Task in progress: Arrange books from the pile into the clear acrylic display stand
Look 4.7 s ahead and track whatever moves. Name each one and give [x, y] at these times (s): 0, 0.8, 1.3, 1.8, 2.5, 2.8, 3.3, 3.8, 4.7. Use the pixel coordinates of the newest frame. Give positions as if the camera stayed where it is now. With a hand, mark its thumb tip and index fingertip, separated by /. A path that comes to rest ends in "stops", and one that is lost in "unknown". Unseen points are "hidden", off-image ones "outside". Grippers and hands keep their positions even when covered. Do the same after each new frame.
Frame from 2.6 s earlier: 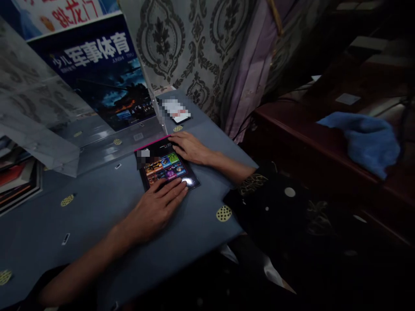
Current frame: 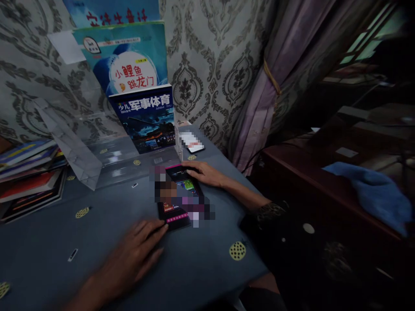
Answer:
pink and purple book: [180, 195] [178, 194] [179, 193] [181, 194] [170, 236] [175, 264] [152, 230] [158, 217] [163, 215]
left hand: [158, 245]/[169, 226] [190, 180]/[191, 169] [201, 225]/[211, 213] [181, 245]/[197, 227] outside/[154, 244] outside/[154, 275] [106, 236]/[121, 244] [123, 212]/[127, 202] [147, 207]/[151, 194]
right hand: [185, 172]/[178, 165] [190, 158]/[180, 158] [190, 160]/[180, 161] [188, 164]/[180, 164] [207, 261]/[198, 221] [230, 291]/[209, 269] [207, 227]/[197, 203] [184, 201]/[176, 194] [182, 202]/[174, 195]

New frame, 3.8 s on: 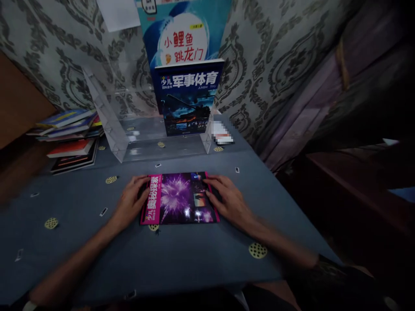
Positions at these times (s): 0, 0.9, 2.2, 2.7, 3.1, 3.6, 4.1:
left hand: [148, 187]/[152, 180] [170, 188]/[174, 177] [205, 198]/[213, 191] [199, 229]/[216, 222] [166, 237]/[187, 225] [136, 247]/[156, 227] [135, 250]/[158, 228]
right hand: [208, 191]/[200, 181] [205, 191]/[198, 182] [216, 180]/[209, 166] [211, 183]/[202, 176] [205, 191]/[198, 181] [160, 229]/[145, 225] [175, 184]/[165, 178]

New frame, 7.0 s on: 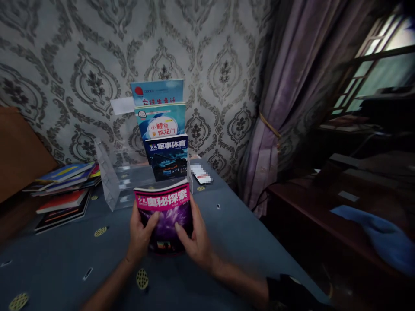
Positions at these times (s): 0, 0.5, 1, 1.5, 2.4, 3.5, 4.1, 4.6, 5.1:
pink and purple book: [165, 218] [164, 219] [164, 213] [165, 212] [171, 208] [171, 206] [172, 170] [170, 144] [170, 152]
left hand: [157, 208]/[148, 192] [157, 216]/[143, 196] [162, 214]/[146, 200] [163, 212]/[150, 207] [158, 219]/[151, 213] [159, 217]/[153, 212] [160, 180]/[154, 178] [157, 155]/[151, 153] [159, 161]/[153, 160]
right hand: [177, 223]/[189, 193] [180, 238]/[190, 201] [185, 227]/[194, 197] [187, 222]/[188, 199] [191, 215]/[192, 195] [189, 215]/[188, 199] [188, 178]/[185, 167] [186, 153]/[186, 144] [188, 155]/[185, 151]

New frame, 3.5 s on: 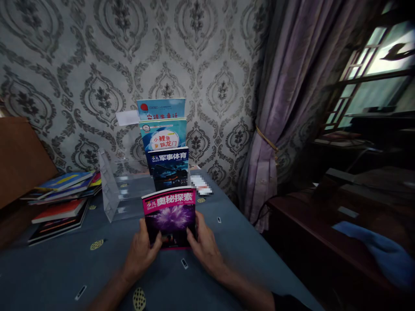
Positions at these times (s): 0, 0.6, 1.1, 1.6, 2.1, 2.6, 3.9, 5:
pink and purple book: [170, 219] [173, 181] [171, 155] [170, 163] [171, 168] stops
left hand: [158, 230]/[152, 225] [160, 191]/[154, 188] [158, 166]/[153, 164] [159, 172]/[153, 170] [159, 173]/[152, 173] [158, 172]/[153, 173] [158, 172]/[153, 172] [157, 173]/[154, 169]
right hand: [189, 228]/[187, 211] [188, 190]/[185, 178] [186, 165]/[186, 156] [188, 167]/[185, 163] [188, 169]/[184, 164] [189, 169]/[184, 166] [190, 170]/[185, 169] [191, 166]/[184, 162]

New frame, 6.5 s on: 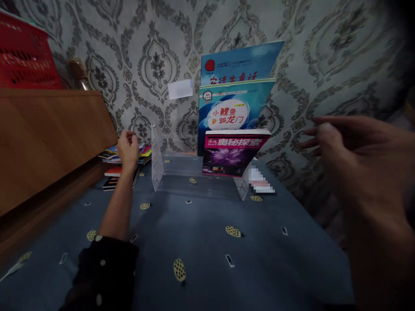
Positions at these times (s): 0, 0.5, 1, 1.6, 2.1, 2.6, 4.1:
blue book with yellow patch: [115, 149] [124, 149] [120, 156] [122, 177] [130, 208] [135, 229] [206, 258]
left hand: [134, 138]/[136, 134] [121, 156]/[122, 155] [114, 169]/[115, 163] [119, 198]/[124, 185] [130, 190]/[128, 184] [136, 206]/[138, 197] [180, 215]/[190, 214]
right hand: [315, 126]/[302, 120] [303, 129]/[293, 121] [300, 130]/[287, 123] [301, 133]/[287, 126] [226, 166]/[218, 161] [175, 229]/[173, 224] [222, 241]/[216, 223]

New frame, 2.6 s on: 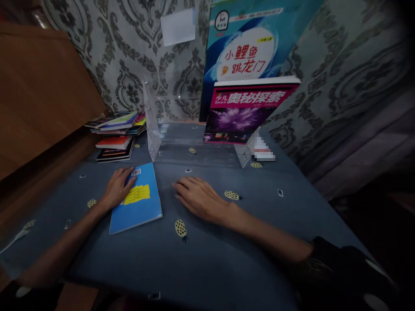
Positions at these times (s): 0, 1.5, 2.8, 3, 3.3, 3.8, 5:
blue book with yellow patch: [136, 197] [209, 217] [210, 220] [211, 220] [212, 220] [211, 221] [208, 214]
left hand: [135, 176]/[136, 168] [181, 182]/[191, 181] [214, 184]/[229, 183] [214, 184]/[230, 183] [217, 186]/[232, 186] [219, 190]/[232, 193] [236, 265]/[245, 262]
right hand: [176, 195]/[174, 191] [222, 203]/[217, 188] [223, 204]/[218, 188] [232, 196]/[224, 186] [234, 194]/[229, 176] [233, 189]/[222, 176] [229, 192]/[220, 180]

